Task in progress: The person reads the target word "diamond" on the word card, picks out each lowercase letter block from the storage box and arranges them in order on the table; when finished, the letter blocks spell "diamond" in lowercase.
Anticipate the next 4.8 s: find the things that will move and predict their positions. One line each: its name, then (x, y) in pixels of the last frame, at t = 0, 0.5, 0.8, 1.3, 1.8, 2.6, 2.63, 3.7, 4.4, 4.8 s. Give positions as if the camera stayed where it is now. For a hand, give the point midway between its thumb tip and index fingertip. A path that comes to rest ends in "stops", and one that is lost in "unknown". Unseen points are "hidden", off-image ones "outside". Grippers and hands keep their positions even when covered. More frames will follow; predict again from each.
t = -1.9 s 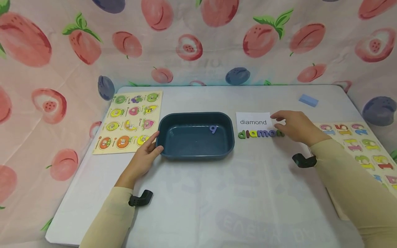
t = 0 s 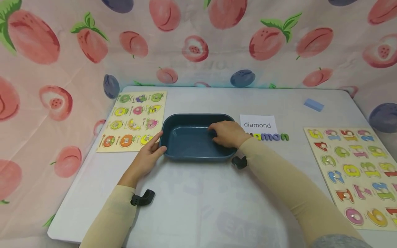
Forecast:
right hand: (212, 134) (213, 135) (213, 136) (212, 138) (211, 136) (213, 137) (213, 137) (212, 137) (212, 134) (219, 131)

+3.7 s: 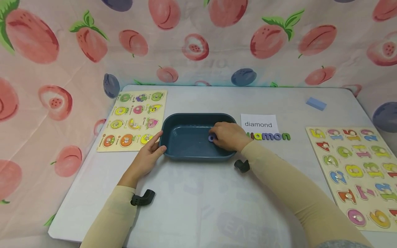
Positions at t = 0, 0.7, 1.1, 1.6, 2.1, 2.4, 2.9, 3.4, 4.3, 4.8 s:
purple lowercase letter d block: (212, 138) (212, 135) (219, 133) (240, 126) (271, 129) (284, 133) (295, 135) stops
right hand: (212, 137) (213, 133) (219, 131) (241, 125) (272, 129) (284, 133) (296, 134) stops

